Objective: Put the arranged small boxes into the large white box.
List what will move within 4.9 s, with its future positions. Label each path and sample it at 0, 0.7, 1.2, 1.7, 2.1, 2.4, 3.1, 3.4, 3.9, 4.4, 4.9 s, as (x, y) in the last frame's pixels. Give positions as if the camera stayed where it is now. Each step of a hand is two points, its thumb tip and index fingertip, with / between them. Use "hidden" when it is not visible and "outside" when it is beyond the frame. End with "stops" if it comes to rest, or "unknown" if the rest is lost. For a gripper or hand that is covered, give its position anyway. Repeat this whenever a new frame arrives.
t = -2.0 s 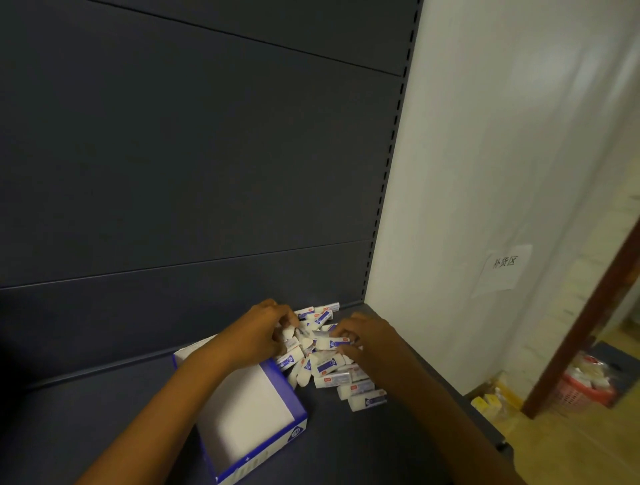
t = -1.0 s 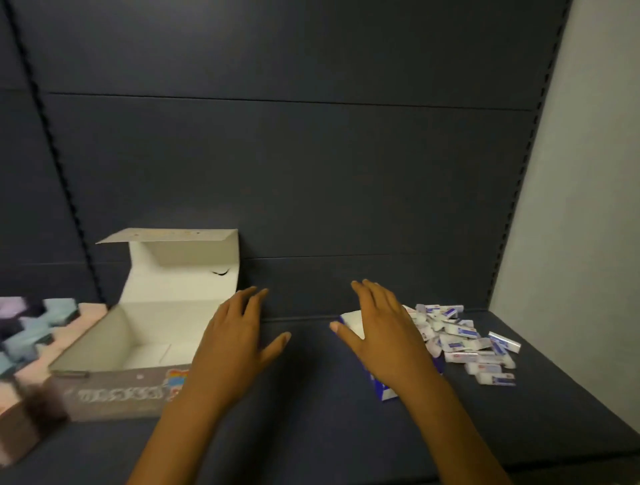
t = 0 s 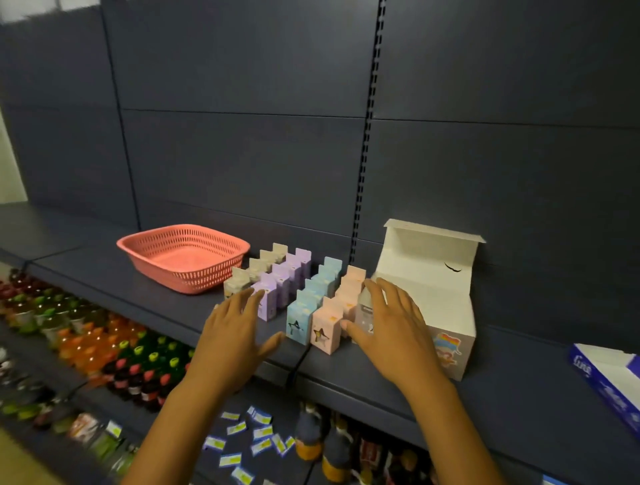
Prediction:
small beige box: (236, 286) (236, 286) (239, 291) (222, 264) (212, 266) (215, 257) (359, 243) (390, 270) (383, 287) (381, 293) (378, 288)
small purple box: (265, 298) (265, 298) (265, 298) (265, 298) (257, 301) (253, 284) (405, 266) (428, 277) (415, 292) (410, 296) (401, 298)
left hand: (286, 328)/(263, 280) (240, 283)/(232, 251) (227, 279)/(240, 264) (215, 244)/(222, 240) (204, 245)/(209, 242) (207, 236)/(214, 233) (354, 220)/(358, 220) (388, 248)/(391, 248) (382, 265)/(388, 263) (379, 266)/(386, 264) (365, 256)/(366, 249)
right hand: (344, 315)/(367, 274) (271, 274)/(287, 249) (262, 264)/(273, 249) (258, 272)/(265, 264) (251, 279)/(256, 274) (254, 264)/(254, 259) (409, 247)/(407, 244) (431, 260)/(431, 257) (418, 276)/(420, 274) (415, 283)/(416, 278) (411, 283)/(408, 278)

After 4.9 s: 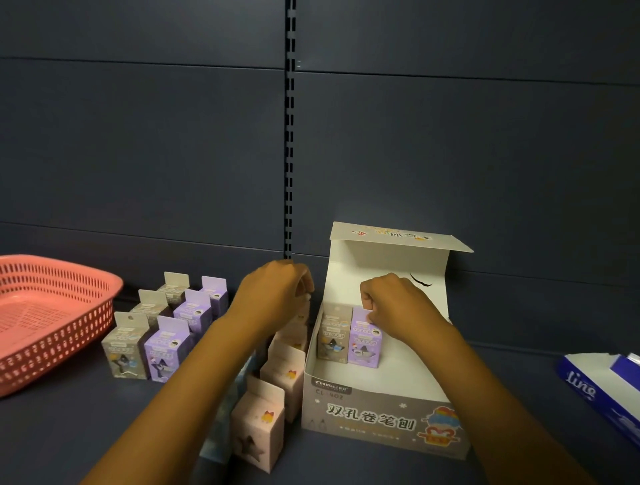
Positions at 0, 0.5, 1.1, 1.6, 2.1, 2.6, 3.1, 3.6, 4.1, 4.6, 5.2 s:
small blue box: (218, 440) (218, 440) (218, 440) (218, 440) (179, 369) (158, 352) (207, 312) (370, 283) (403, 308) (400, 326) (396, 338)
small pink box: (258, 425) (258, 425) (258, 425) (258, 425) (258, 425) (250, 430) (258, 370) (432, 322) (449, 316) (435, 329) (428, 343)
left hand: (307, 286)/(307, 272) (240, 294)/(244, 289) (179, 331)/(185, 326) (206, 370)/(216, 373) (167, 329)/(175, 325) (148, 310)/(146, 311) (196, 270)/(200, 268) (356, 245)/(358, 244) (403, 277)/(401, 275) (403, 298)/(399, 296) (395, 306)/(395, 299)
right hand: (375, 313)/(370, 308) (339, 306)/(342, 279) (231, 320)/(245, 282) (256, 348)/(269, 316) (246, 375)/(253, 346) (257, 386)/(256, 369) (281, 331)/(275, 321) (445, 291)/(439, 286) (452, 289)/(449, 277) (434, 298)/(432, 294) (426, 309)/(425, 301)

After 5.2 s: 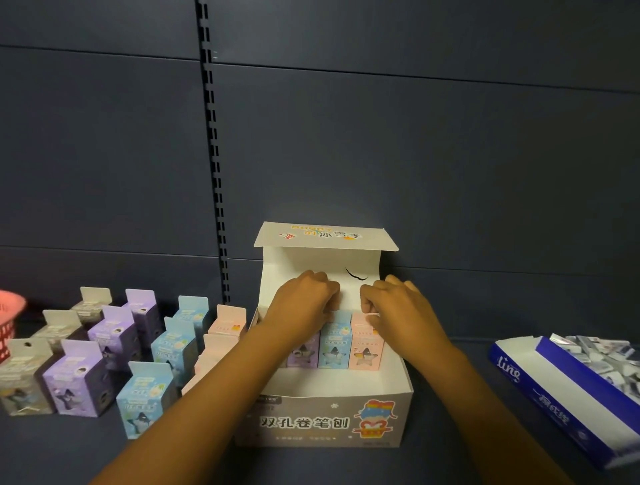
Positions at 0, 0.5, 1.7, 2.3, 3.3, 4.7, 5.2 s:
small beige box: (26, 378) (26, 378) (26, 378) outside outside (267, 348) (266, 351)
small purple box: (79, 379) (79, 379) (79, 379) (79, 379) (75, 357) (323, 341) (306, 344)
left hand: (332, 308)/(333, 301) (305, 303)/(312, 282) outside outside outside (262, 313)/(269, 308) (260, 318)/(266, 309)
right hand: (362, 309)/(361, 301) (339, 310)/(340, 280) (19, 370)/(58, 308) (18, 367)/(46, 318) (73, 322)/(57, 317) (330, 309)/(324, 308) (317, 313)/(309, 309)

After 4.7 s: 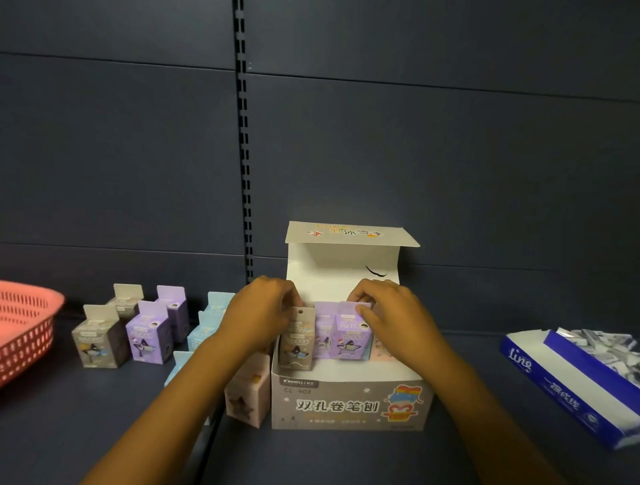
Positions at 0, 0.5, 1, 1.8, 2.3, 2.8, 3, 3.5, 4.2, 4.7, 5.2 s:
small purple box: (351, 333) (335, 336) (327, 346) hidden hidden (329, 346) stops
small blue box: (178, 367) (178, 367) (178, 367) (178, 367) (179, 399) (137, 374) (128, 376) (168, 322) (355, 298) (357, 316) (365, 334)
small pink box: (247, 394) (247, 394) (247, 394) (247, 394) (247, 394) (235, 397) (223, 405) (248, 350) (408, 316) (400, 318) (396, 332)
left hand: (293, 307)/(299, 302) (291, 311)/(296, 304) (268, 304)/(266, 296) (178, 334)/(189, 317) (162, 366)/(170, 355) (107, 337)/(117, 325) (98, 340)/(106, 329) (139, 288)/(144, 280) (340, 271)/(337, 268) (349, 290)/(342, 290) (363, 305)/(357, 303)
right hand: (358, 303)/(352, 302) (345, 306)/(337, 303) (330, 315)/(324, 311) (259, 328)/(274, 280) (234, 361)/(243, 322) (233, 355)/(228, 339) (220, 361)/(216, 352) (263, 311)/(259, 310) (426, 286)/(423, 281) (405, 285)/(401, 279) (399, 299)/(395, 295)

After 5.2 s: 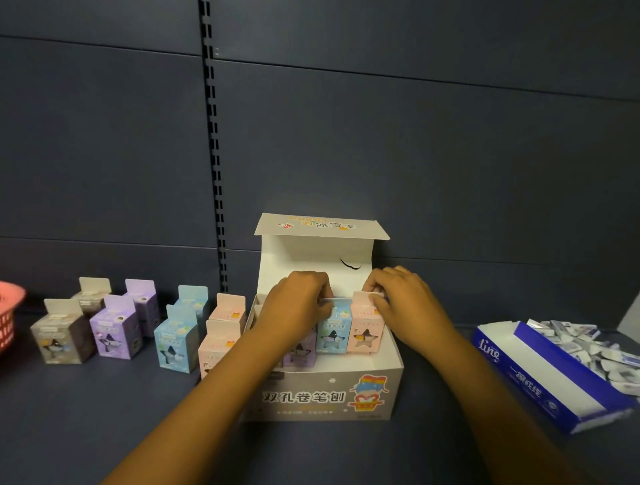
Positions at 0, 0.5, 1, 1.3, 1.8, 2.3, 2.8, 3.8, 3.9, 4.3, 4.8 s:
small blue box: (335, 326) (332, 339) stops
small pink box: (366, 324) (363, 339) (363, 339) (356, 345) stops
small beige box: (62, 333) (62, 333) (62, 333) (62, 333) (62, 333) (62, 333) (67, 317) (30, 327) (30, 326) (73, 299) (238, 297)
small purple box: (116, 327) (116, 327) (116, 327) (116, 327) (116, 327) (116, 327) (116, 327) (90, 307) (99, 303) (152, 287) (292, 300)
left hand: (332, 297)/(326, 295) (333, 307)/(328, 299) (334, 304)/(329, 293) (306, 296)/(304, 278) (132, 312)/(128, 283) (47, 319)/(63, 292) (51, 306)/(65, 289) (21, 293)/(32, 281) (25, 294)/(33, 282) (72, 263)/(76, 254) (236, 259)/(243, 255)
right hand: (368, 291)/(365, 287) (366, 299)/(356, 295) (361, 306)/(357, 297) (333, 300)/(335, 273) (191, 305)/(213, 263) (95, 307)/(115, 276) (90, 292)/(118, 276) (110, 291)/(115, 284) (122, 288)/(128, 278) (174, 265)/(184, 258) (312, 276)/(307, 268)

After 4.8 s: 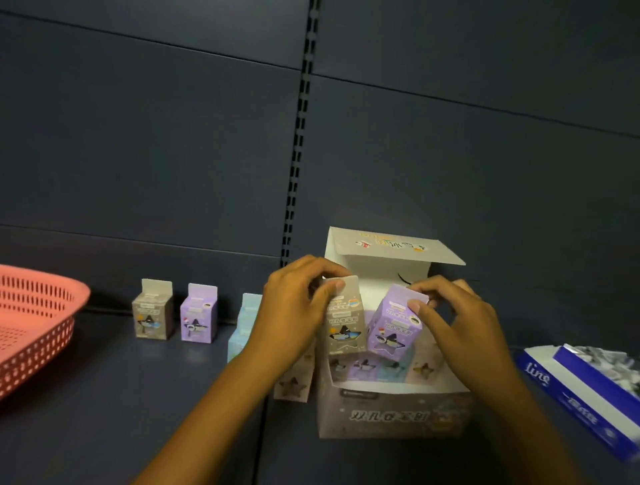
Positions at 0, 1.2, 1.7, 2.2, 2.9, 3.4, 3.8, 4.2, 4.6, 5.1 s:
small beige box: (345, 317) (346, 362) (342, 363) stops
small purple box: (396, 323) (382, 359) (379, 362) (373, 365) hidden hidden hidden hidden (373, 367) (373, 367)
small blue box: (240, 338) (240, 338) (240, 338) (240, 338) (240, 338) (247, 349) (198, 334) (187, 334) (255, 301) (393, 311)
small pink box: (294, 378) (294, 378) (294, 378) (294, 378) (294, 378) (294, 378) (291, 371) (272, 365) (325, 324) (454, 332)
left hand: (339, 278)/(347, 275) (346, 333)/(350, 331) (340, 333)/(349, 327) (310, 320)/(316, 312) (242, 320)/(257, 306) (240, 318)/(247, 316) (185, 300)/(196, 297) (171, 303)/(182, 296) (242, 265)/(251, 261) (391, 275)/(395, 272)
right hand: (412, 300)/(409, 292) (391, 333)/(389, 329) (388, 334)/(387, 331) (377, 342)/(379, 339) (314, 334)/(322, 289) (296, 335)/(300, 301) (288, 337)/(285, 322) (279, 338)/(271, 336) (338, 295)/(331, 297) (463, 304)/(455, 300)

